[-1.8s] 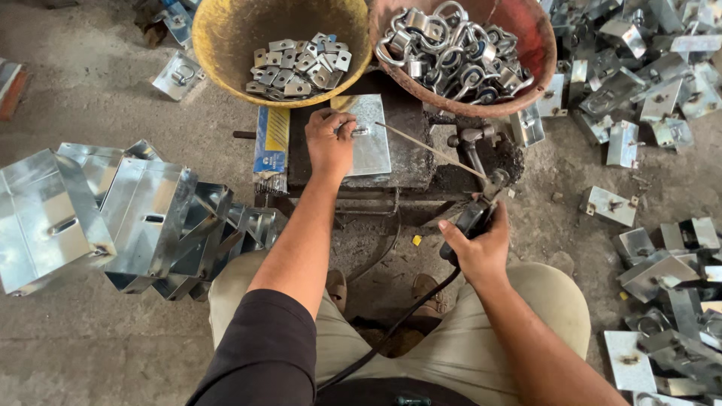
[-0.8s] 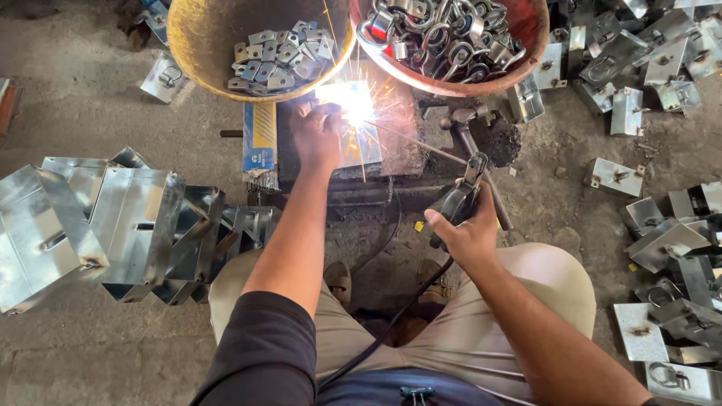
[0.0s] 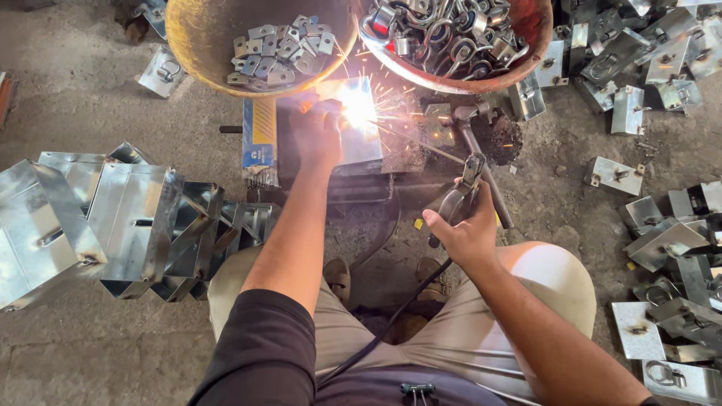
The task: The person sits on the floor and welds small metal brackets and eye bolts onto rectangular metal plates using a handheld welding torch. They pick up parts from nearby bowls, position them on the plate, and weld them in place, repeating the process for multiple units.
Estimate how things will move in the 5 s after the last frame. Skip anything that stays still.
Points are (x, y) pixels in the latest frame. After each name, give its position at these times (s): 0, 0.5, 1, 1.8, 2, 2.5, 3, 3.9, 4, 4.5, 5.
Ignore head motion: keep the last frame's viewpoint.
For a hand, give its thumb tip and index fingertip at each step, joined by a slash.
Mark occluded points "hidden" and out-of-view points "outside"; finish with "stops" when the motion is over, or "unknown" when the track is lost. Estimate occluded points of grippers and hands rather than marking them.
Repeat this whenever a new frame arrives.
black welding electrode holder with rod: (458, 200) (456, 201) (493, 195) (505, 206) (526, 208) (528, 211) (500, 213) (487, 211) stops
rectangular metal box with ring fitting: (352, 122) (352, 122) (352, 122) (328, 129) (335, 134) (349, 130) (357, 152) stops
left hand: (335, 114)/(337, 109) (329, 117)/(329, 107) (338, 113)/(333, 105) (363, 171)/(308, 149) (309, 167)/(322, 153) (308, 181)/(353, 168) (319, 195)/(308, 128) stops
right hand: (427, 215)/(460, 185) (425, 214)/(457, 184) (469, 198)/(495, 176) (490, 198)/(511, 180) (511, 199)/(529, 182) (518, 201)/(537, 195) (483, 220)/(507, 197) (473, 217)/(482, 190) (478, 211)/(478, 187) (468, 214)/(480, 186) (468, 216)/(479, 186)

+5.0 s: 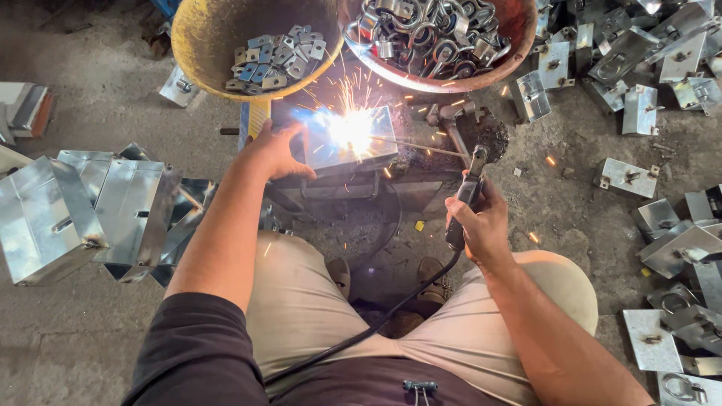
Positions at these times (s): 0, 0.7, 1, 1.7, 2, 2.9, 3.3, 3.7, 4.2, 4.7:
black welding electrode holder with rod: (466, 197) (463, 209) (352, 258) (336, 233) (328, 231) (324, 231) (322, 231) (314, 234) (322, 229) (323, 224)
left hand: (310, 180)/(302, 121) (403, 262)/(392, 229) unknown
right hand: (451, 203)/(463, 174) (441, 230)/(479, 181) (352, 280)/(355, 239) (335, 256)/(333, 214) (332, 254)/(325, 213) (330, 252)/(319, 210) (329, 252)/(318, 210) (321, 255)/(313, 214) (328, 251)/(321, 209) (327, 247)/(323, 205)

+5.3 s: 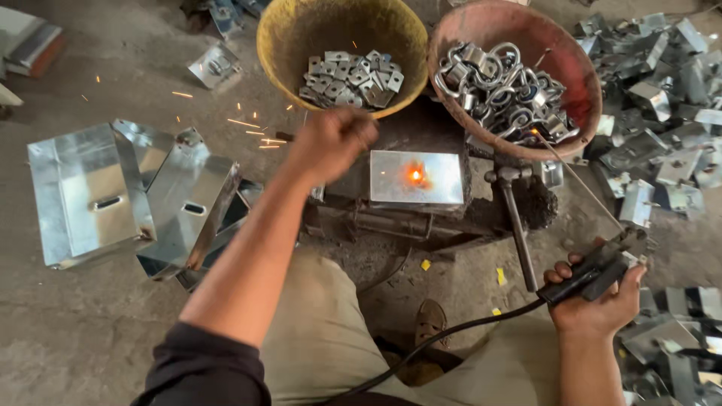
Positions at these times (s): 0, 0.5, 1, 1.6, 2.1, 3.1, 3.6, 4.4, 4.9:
black welding electrode holder with rod: (594, 271) (581, 255) (577, 248) (578, 250) (583, 248) (514, 278) (486, 281) (478, 278) (481, 270)
small metal bracket with hole: hidden hidden hidden hidden hidden (385, 215) (385, 206) (387, 200) (388, 200)
left hand: (370, 130)/(370, 127) (333, 84)/(333, 75) (326, 86)/(320, 70) (331, 55)/(331, 55) (329, 76)/(331, 75) (368, 208)/(373, 213) (373, 202)/(378, 207) stops
right hand: (648, 272)/(599, 239) (624, 250)/(584, 233) (614, 242)/(577, 225) (616, 246)/(580, 228) (619, 246)/(584, 228) (492, 297)/(526, 253) (456, 302)/(496, 262) (448, 293)/(483, 257) (457, 286)/(485, 254)

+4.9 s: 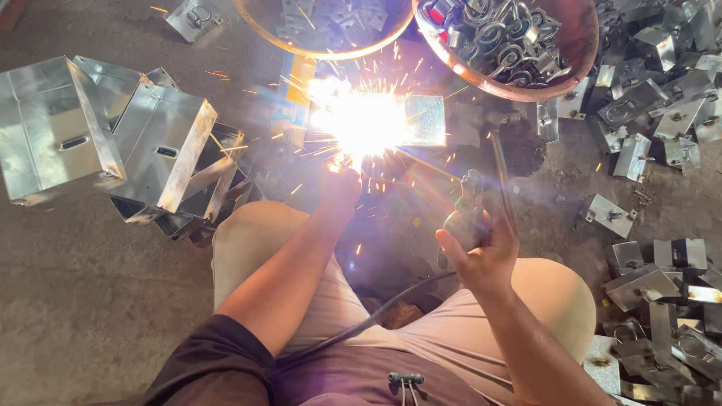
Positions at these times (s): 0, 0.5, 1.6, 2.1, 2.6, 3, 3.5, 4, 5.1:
black welding electrode holder with rod: (466, 217) (476, 210) (477, 208) (430, 247) (331, 259) (320, 244) (315, 239) stops
left hand: (357, 155)/(360, 162) (359, 156)/(361, 158) (359, 156)/(364, 158) (400, 189)/(393, 191) (425, 244)/(416, 236) (426, 249)/(418, 239) (426, 250)/(419, 238) (426, 247)/(420, 233) (424, 243)/(419, 225)
right hand: (441, 233)/(470, 200) (460, 221)/(482, 190) (468, 214)/(481, 195) (415, 269)/(447, 227) (334, 280)/(332, 246) (329, 266)/(323, 229) (322, 260)/(315, 223) (321, 261)/(316, 223) (324, 257)/(321, 217)

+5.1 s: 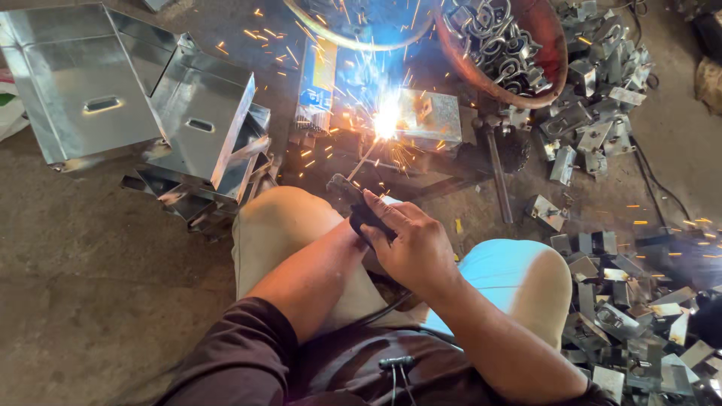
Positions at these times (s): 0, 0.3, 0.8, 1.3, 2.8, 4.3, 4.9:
black welding electrode holder with rod: (362, 209) (476, 184) (557, 219) (557, 213) (523, 203) (484, 202) (480, 199)
rectangular metal box with ring fitting: (416, 116) (416, 116) (417, 116) (417, 109) (439, 115) stops
small metal bracket with hole: (398, 137) (398, 137) (398, 137) (393, 113) (469, 97) stops
small metal bracket with hole: hidden hidden hidden hidden (375, 156) (385, 136) (388, 136)
left hand: (419, 232)/(412, 217) (415, 231)/(410, 212) (452, 148)/(459, 125) (438, 153)/(464, 126) (394, 166)/(378, 163) (382, 142)/(380, 150) (385, 143)/(383, 150)
right hand: (366, 231)/(368, 192) (467, 188)/(497, 155) (601, 214)/(563, 203) (590, 211)/(565, 192) (524, 189)/(534, 181) (455, 214)/(495, 182) (458, 205)/(489, 178)

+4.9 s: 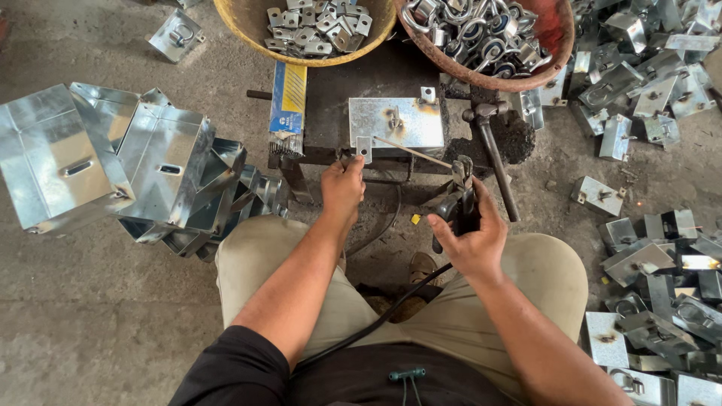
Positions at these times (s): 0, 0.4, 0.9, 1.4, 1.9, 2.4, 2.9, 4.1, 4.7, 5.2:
black welding electrode holder with rod: (456, 203) (459, 198) (461, 194) (453, 197) (453, 197) (454, 196) (459, 197) (318, 225) (319, 221) (314, 219)
small metal bracket with hole: (363, 149) (366, 147) (365, 148) (365, 148) (366, 148) (366, 148) (366, 149) (379, 153) (387, 149) (372, 148)
left hand: (361, 157)/(362, 164) (362, 157)/(358, 165) (361, 153)/(360, 159) (358, 154)/(359, 161) (359, 156)/(356, 166) (360, 154)/(357, 163) (363, 154)/(362, 164) (391, 178)/(398, 177) (399, 188)/(395, 165) (363, 194)/(386, 165)
right hand: (431, 214)/(463, 177) (437, 210)/(460, 179) (442, 207)/(457, 186) (431, 209)/(454, 178) (432, 210)/(455, 179) (435, 207)/(455, 175) (453, 220)/(494, 179) (328, 248)/(322, 219) (331, 243)/(325, 216) (324, 241)/(318, 211)

